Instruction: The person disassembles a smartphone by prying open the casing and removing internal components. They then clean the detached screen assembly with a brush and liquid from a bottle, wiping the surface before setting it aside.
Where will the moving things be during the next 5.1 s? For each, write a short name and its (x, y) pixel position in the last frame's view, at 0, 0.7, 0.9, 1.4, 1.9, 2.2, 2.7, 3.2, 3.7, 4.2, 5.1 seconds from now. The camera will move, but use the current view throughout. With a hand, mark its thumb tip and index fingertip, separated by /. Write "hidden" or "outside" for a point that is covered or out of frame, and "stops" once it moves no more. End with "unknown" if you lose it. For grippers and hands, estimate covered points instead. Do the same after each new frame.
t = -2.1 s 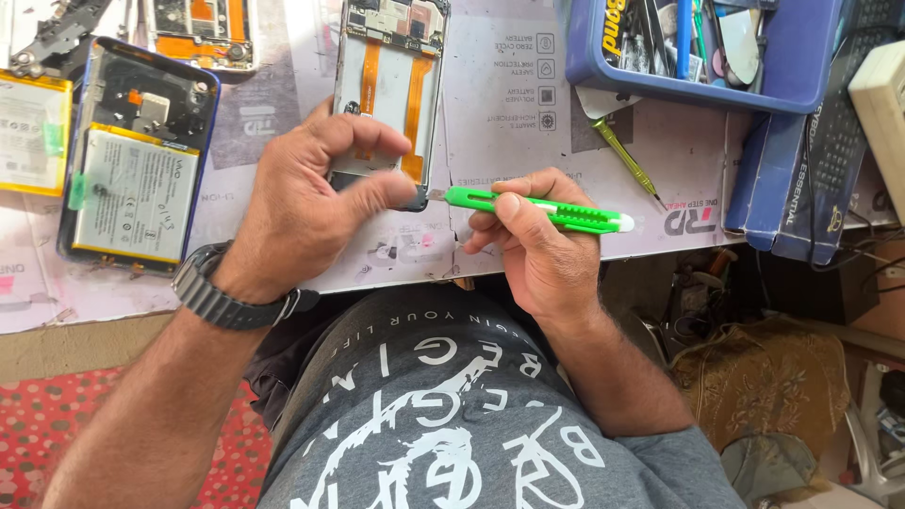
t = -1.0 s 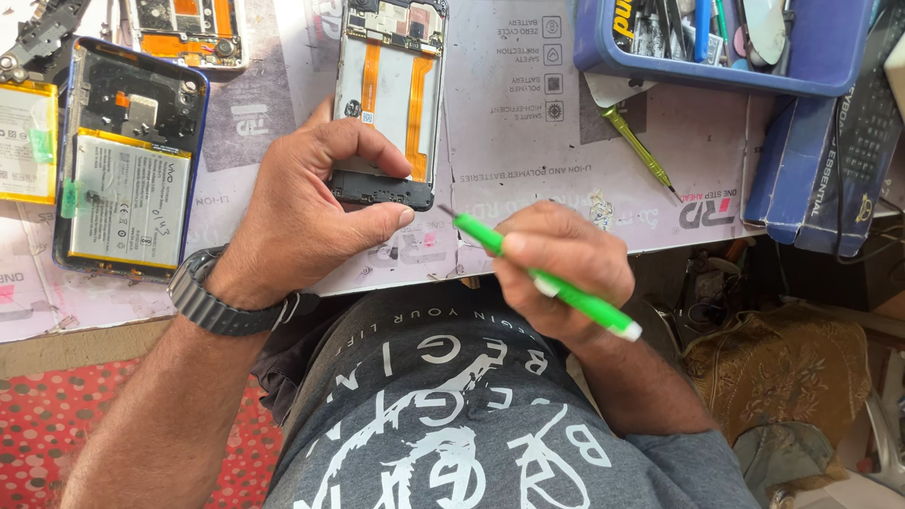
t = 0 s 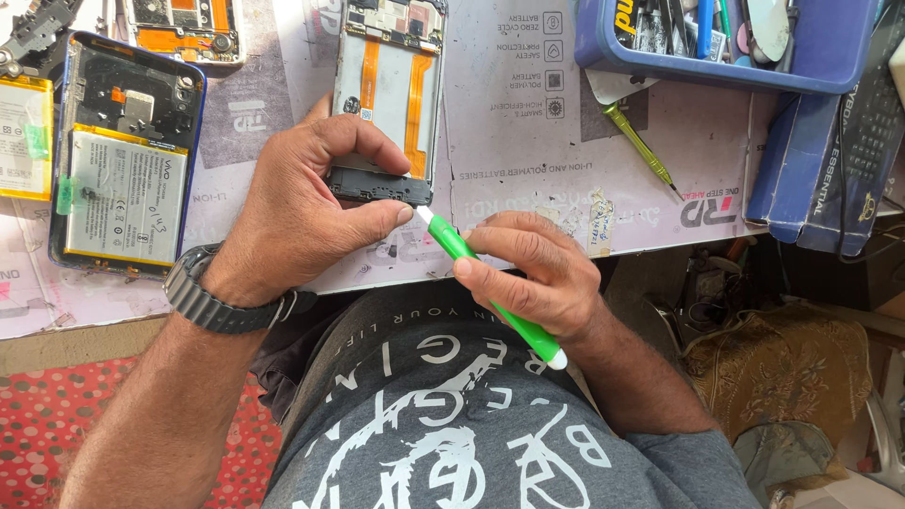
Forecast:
opened smartphone chassis: (387, 93) (394, 98) (397, 93) (395, 91) (396, 85) (401, 83) (406, 85) (406, 80) (409, 79) (409, 83) (401, 78)
green utility knife: (493, 288) (539, 271) (561, 176) (553, 150) stops
black speaker module: (380, 187) (385, 188) (387, 187) (379, 182) (385, 183) (390, 181) (394, 183) (396, 182) (397, 183) (405, 171) (506, 128)
orange flex cable: (416, 112) (423, 114) (423, 111) (423, 103) (424, 103) (428, 101) (434, 105) (434, 91) stops
left hand: (406, 214)/(395, 177) (404, 216)/(400, 176) (408, 212)/(404, 174) (405, 205)/(405, 171) (372, 207)/(416, 134) (370, 210)/(419, 113) (378, 212)/(423, 108) (365, 208)/(421, 108) (365, 218)/(423, 109) (367, 217)/(421, 109) (370, 211)/(419, 107)
right hand: (458, 290)/(457, 267) (497, 244)/(501, 232) (540, 159)/(540, 141) (423, 212)/(428, 186) (430, 207)/(430, 186) (432, 202)/(434, 180) (429, 208)/(432, 177) (419, 207)/(417, 169) (420, 202)/(425, 179) (429, 181)/(436, 168) (545, 125)/(523, 129)

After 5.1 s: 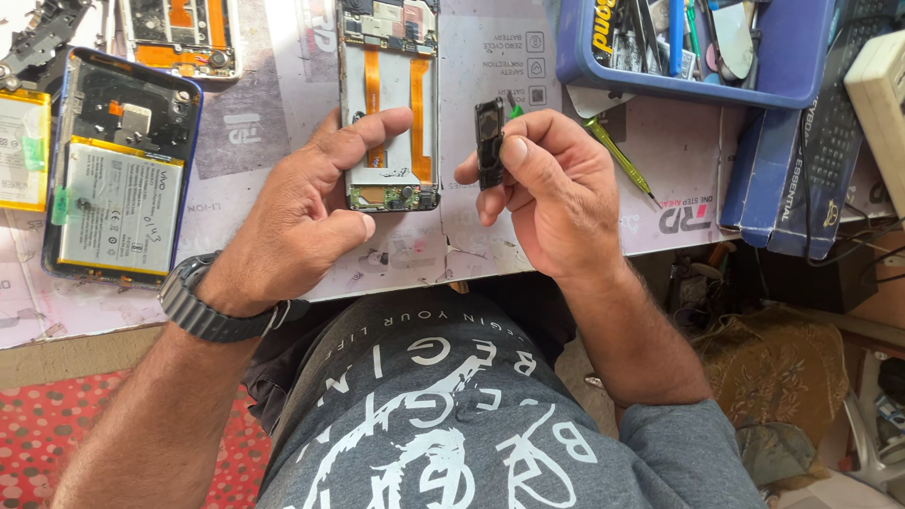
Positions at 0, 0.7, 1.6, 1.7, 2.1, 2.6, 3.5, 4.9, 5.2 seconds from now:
opened smartphone chassis: (389, 99) (393, 101) (384, 122) (371, 131) (389, 126) (378, 115) (421, 132) (347, 128) (338, 122)
green utility knife: (516, 113) (516, 113) (516, 113) (516, 113) (516, 113) (516, 113) (516, 113) (493, 217) (444, 255)
black speaker module: (489, 144) (470, 159) (487, 166) (485, 166) (276, 164) (222, 181) (148, 204) stops
orange flex cable: (419, 116) (419, 125) (411, 142) (398, 152) (418, 134) (403, 127) (439, 160) (378, 148) (368, 140)
left hand: (361, 225)/(406, 125) (365, 201)/(400, 130) (366, 208)/(398, 140) (365, 213)/(391, 140) (390, 204)/(409, 166) (391, 222)/(399, 162) (385, 206)/(389, 108) (329, 174)/(356, 97) (348, 180)/(350, 81)
right hand: (525, 141)/(505, 146) (505, 154)/(481, 145) (519, 173)/(511, 155) (505, 177)/(503, 156) (290, 213)/(256, 148) (43, 226)/outside (461, 222)/(471, 195) (518, 245)/(505, 199) (470, 279)/(461, 244)

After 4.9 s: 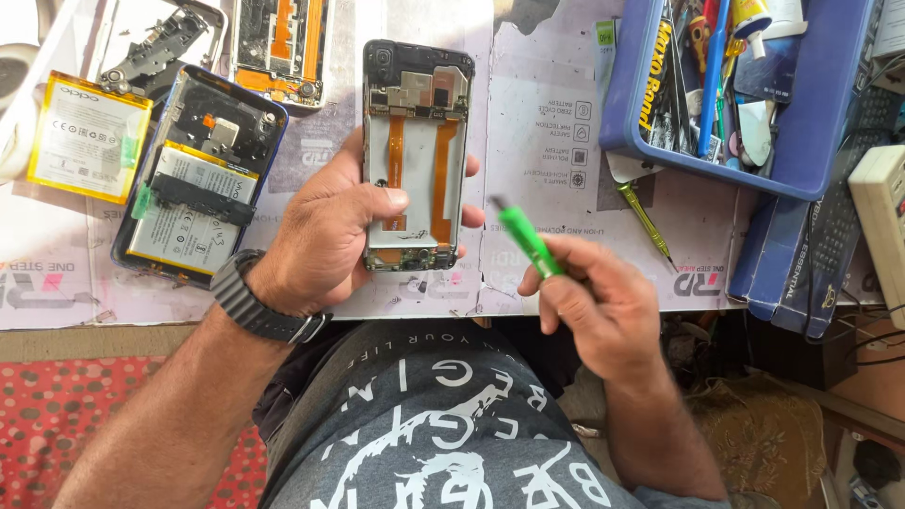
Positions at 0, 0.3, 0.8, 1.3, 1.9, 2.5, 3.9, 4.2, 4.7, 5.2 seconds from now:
opened smartphone chassis: (416, 156) (409, 150) (409, 150) (409, 148) (407, 150) (410, 152) (421, 160) (418, 158) (418, 160) (446, 187)
green utility knife: (539, 256) (490, 286) (493, 284) (607, 265) (490, 326) (482, 323) (487, 324) (479, 323) (500, 335) (599, 225)
orange flex cable: (441, 178) (434, 170) (435, 168) (436, 170) (432, 167) (436, 168) (441, 177) (439, 175) (444, 177) (457, 216)
left hand: (394, 197)/(426, 128) (411, 204)/(425, 114) (409, 201)/(424, 122) (408, 198)/(429, 114) (407, 198)/(427, 116) (406, 200)/(427, 115) (412, 205)/(436, 129) (410, 207)/(434, 126) (406, 209)/(438, 136) (437, 216)/(448, 175)
right hand: (554, 284)/(546, 239) (504, 311)/(504, 277) (501, 310)/(498, 275) (603, 335)/(607, 254) (472, 350)/(467, 320) (461, 351)/(455, 326) (473, 349)/(457, 323) (471, 347)/(455, 324) (477, 355)/(472, 335) (585, 233)/(579, 197)

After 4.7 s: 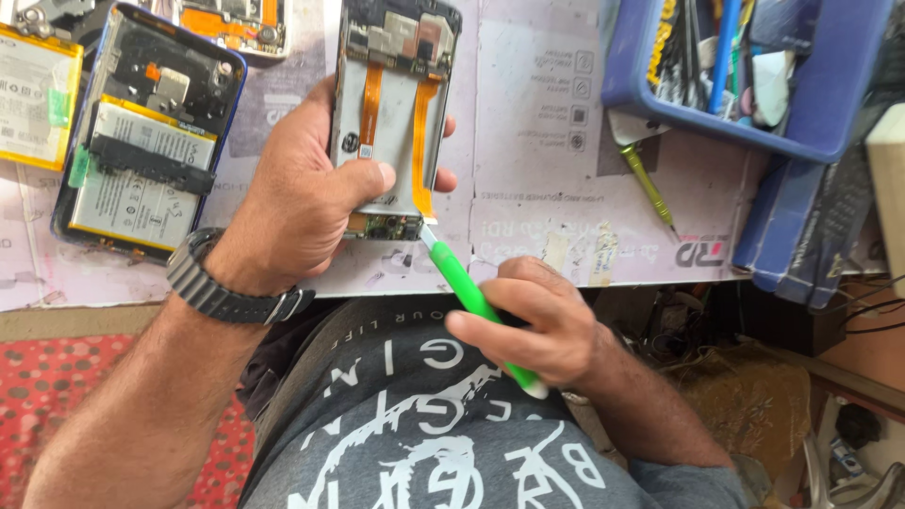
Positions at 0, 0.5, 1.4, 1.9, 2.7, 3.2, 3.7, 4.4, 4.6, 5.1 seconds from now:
opened smartphone chassis: (392, 122) (424, 152) (426, 156) (428, 158) (430, 162) (433, 166) (432, 165) (430, 165) (430, 165) (412, 138)
green utility knife: (484, 314) (592, 193) (600, 185) (603, 163) (608, 173) (609, 153) (606, 176) (600, 145) (604, 147) (535, 176)
orange flex cable: (421, 141) (437, 185) (439, 190) (440, 192) (443, 196) (444, 201) (443, 199) (441, 199) (441, 199) (431, 168)
left hand: (380, 177)/(413, 94) (415, 184)/(427, 139) (414, 192)/(430, 134) (414, 195)/(432, 134) (418, 198)/(435, 145) (417, 204)/(436, 155) (417, 203)/(434, 157) (413, 203)/(430, 157) (414, 204)/(432, 151) (405, 181)/(419, 121)
right hand: (461, 333)/(455, 314) (576, 201)/(570, 162) (574, 197)/(585, 163) (602, 172)/(587, 142) (580, 190)/(589, 157) (602, 162)/(591, 136) (573, 187)/(582, 156) (594, 150)/(582, 129) (601, 154)/(590, 131) (549, 181)/(547, 159)

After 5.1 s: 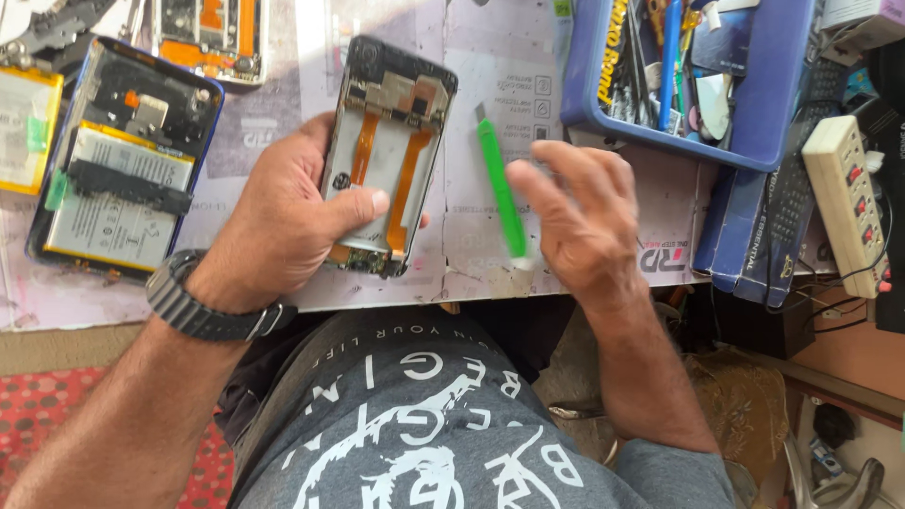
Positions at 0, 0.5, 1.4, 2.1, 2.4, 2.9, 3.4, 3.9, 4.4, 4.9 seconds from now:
opened smartphone chassis: (386, 156) (386, 150) (389, 156) (389, 167) (391, 171) (384, 209) stops
green utility knife: (502, 188) (515, 175) (515, 175) (531, 200) (536, 208) (568, 195) (555, 181) (539, 161) (533, 164) (558, 190)
orange flex cable: (406, 184) (409, 177) (441, 181) (409, 195) (410, 200) (405, 238) stops
left hand: (380, 197)/(393, 139) (382, 192)/(388, 137) (382, 194)/(383, 150) (386, 189)/(393, 148) (390, 195)/(392, 143) (399, 190)/(406, 165) (400, 192)/(396, 153) (402, 193)/(372, 89) (413, 200)/(419, 182) (409, 197)/(415, 184)
right hand: (519, 192)/(514, 172) (400, 267)/(422, 222) (467, 235)/(481, 222) (514, 179)/(502, 135) (544, 190)/(556, 146) (518, 196)/(509, 168) (506, 192)/(506, 163) (507, 177)/(498, 153) (500, 180)/(493, 158) (503, 180)/(503, 156)

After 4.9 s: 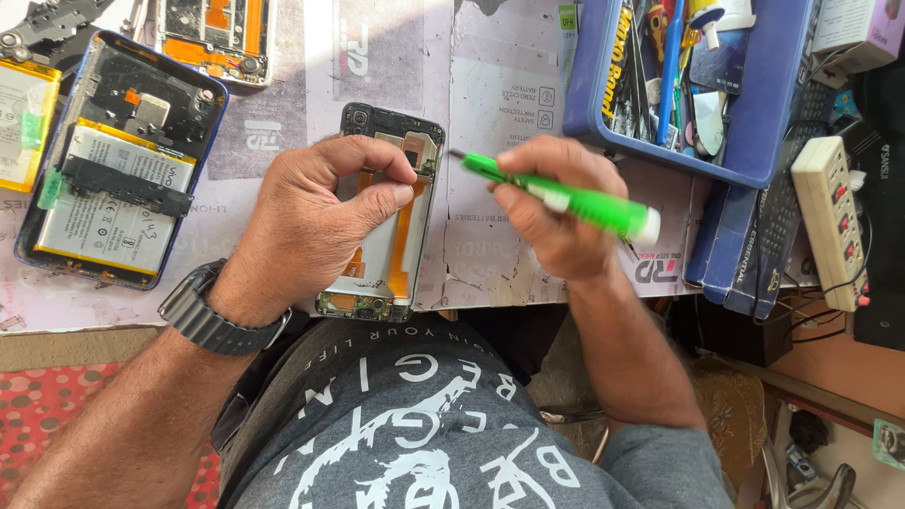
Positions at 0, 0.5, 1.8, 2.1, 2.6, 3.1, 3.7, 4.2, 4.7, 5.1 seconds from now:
opened smartphone chassis: (379, 212) (379, 216) (388, 209) (385, 208) (368, 206) (376, 202) (369, 209) (364, 184) (374, 192) (341, 165)
green utility knife: (554, 194) (504, 209) hidden (507, 211) (507, 211) (507, 211) (512, 194) stops
orange flex cable: (402, 238) (402, 237) (416, 226) (418, 229) (537, 198) (512, 131) stops
left hand: (407, 195)/(414, 183) (400, 196)/(417, 169) (384, 207)/(410, 124) (384, 206)/(410, 122) (370, 202)/(384, 118) (382, 196)/(395, 115) (374, 199)/(376, 98) (360, 179)/(341, 93) (354, 174)/(387, 145) (311, 122)/(373, 103)
right hand: (501, 181)/(502, 157) (502, 183)/(494, 160) (431, 194)/(444, 183) (441, 202)/(450, 194) (580, 158)/(592, 149) (580, 64)/(573, 46) (517, 227)/(525, 186) (445, 246)/(462, 173) (422, 233)/(430, 161) (521, 226)/(546, 204)

